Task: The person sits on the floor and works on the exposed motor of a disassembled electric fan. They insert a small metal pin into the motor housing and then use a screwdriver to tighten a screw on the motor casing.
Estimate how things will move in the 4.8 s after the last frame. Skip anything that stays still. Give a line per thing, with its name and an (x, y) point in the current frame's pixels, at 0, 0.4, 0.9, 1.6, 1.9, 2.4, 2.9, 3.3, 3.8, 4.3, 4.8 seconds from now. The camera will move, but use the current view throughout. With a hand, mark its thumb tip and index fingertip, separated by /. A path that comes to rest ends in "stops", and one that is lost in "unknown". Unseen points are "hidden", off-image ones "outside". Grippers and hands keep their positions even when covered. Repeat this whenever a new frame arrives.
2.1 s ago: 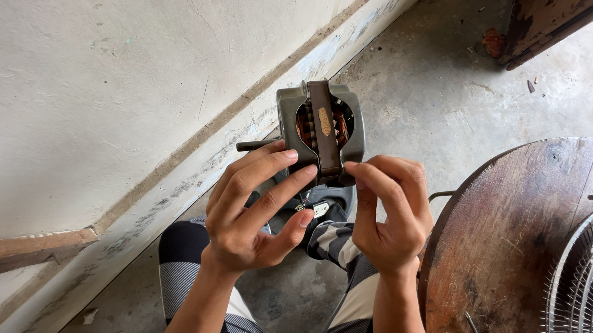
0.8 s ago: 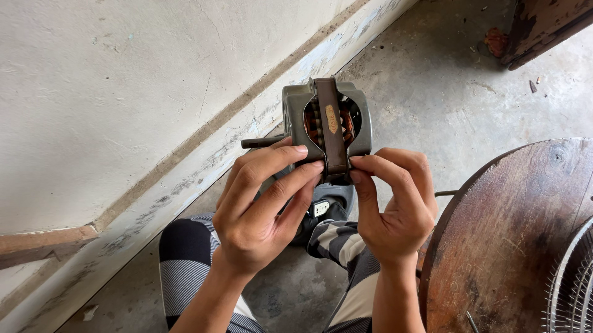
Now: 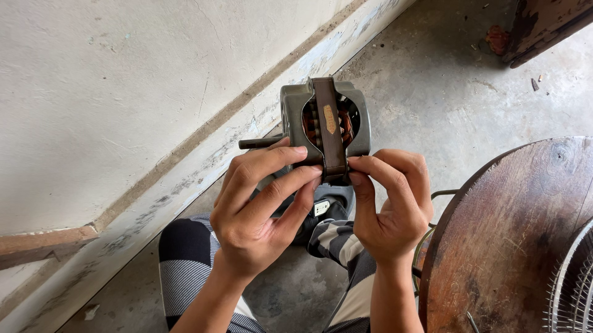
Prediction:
left hand: (318, 182)/(317, 171) (317, 184)/(317, 175) (317, 188)/(318, 179) (318, 186)/(320, 179) (317, 185)/(320, 177) (318, 187)/(322, 179) (318, 188)/(320, 182) (315, 194)/(319, 184) (313, 198)/(320, 181) (313, 204)/(318, 177) (316, 206)/(322, 186)

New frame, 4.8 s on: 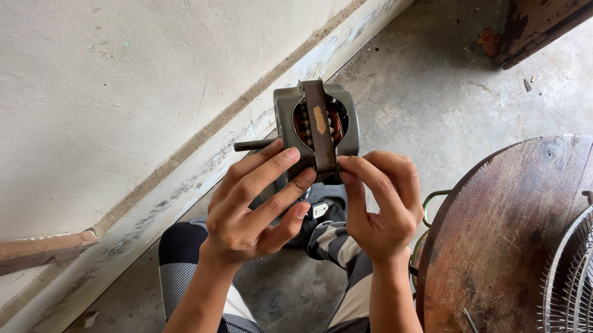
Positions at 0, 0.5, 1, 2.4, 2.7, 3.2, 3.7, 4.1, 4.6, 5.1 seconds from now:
left hand: (308, 203)/(313, 183) (309, 206)/(311, 178) (314, 208)/(314, 182) (307, 208)/(310, 176) (310, 209)/(313, 180) (302, 215)/(306, 171) (306, 211)/(311, 181) (308, 205)/(314, 179) (308, 208)/(309, 171) (308, 207)/(312, 179)

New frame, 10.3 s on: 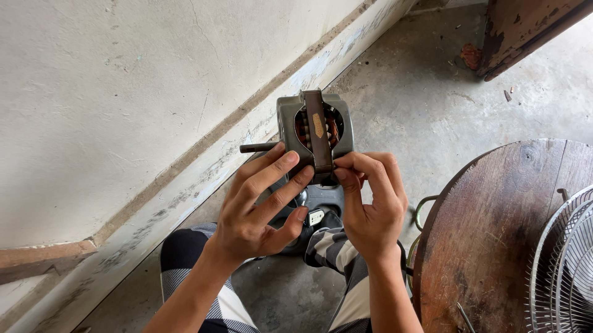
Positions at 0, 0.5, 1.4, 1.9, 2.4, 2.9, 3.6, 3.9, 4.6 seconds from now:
left hand: (306, 207)/(312, 178) (307, 209)/(311, 179) (302, 207)/(309, 180) (303, 211)/(308, 178) (299, 205)/(309, 176) (300, 207)/(312, 180) (313, 240)/(312, 207) (347, 285)/(350, 253) outside
right hand: (340, 166)/(342, 157) (340, 166)/(341, 162) (337, 169)/(341, 165) (339, 172)/(342, 166) (339, 168)/(340, 160) (344, 167)/(344, 161) (368, 227)/(370, 208) (405, 280)/(410, 260) outside

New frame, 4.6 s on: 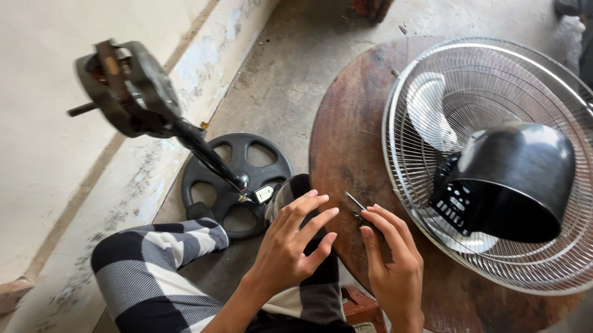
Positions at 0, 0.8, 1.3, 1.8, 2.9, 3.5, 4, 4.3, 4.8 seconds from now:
black-handled screwdriver: (363, 208) (381, 222) (379, 224) (380, 221) (174, 219) (101, 162) (90, 149) (92, 149) (81, 139)
left hand: (332, 236)/(334, 209) (364, 228)/(367, 204) (365, 228)/(369, 202) (356, 227)/(356, 204) (164, 230)/(164, 216) (84, 172)/(84, 161) (75, 159)/(65, 143) (78, 161)/(66, 144) (56, 152)/(56, 140)
right hand: (365, 228)/(367, 213) (392, 240)/(398, 225) (388, 241)/(394, 226) (391, 239)/(397, 228) (196, 247)/(197, 223) (160, 119)/(154, 106) (140, 110)/(136, 97) (144, 112)/(137, 98) (139, 108)/(133, 96)

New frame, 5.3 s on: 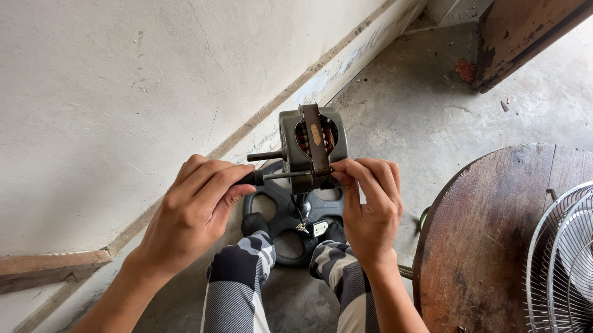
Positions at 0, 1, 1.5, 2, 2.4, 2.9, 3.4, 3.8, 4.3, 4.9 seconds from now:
left hand: (254, 195)/(253, 174) (254, 185)/(254, 172) (266, 184)/(259, 180) (261, 189)/(259, 175) (260, 191)/(258, 175) (261, 188)/(257, 167) (257, 193)/(254, 183) (262, 190)/(264, 171) (259, 192)/(265, 168) (275, 187)/(262, 180)

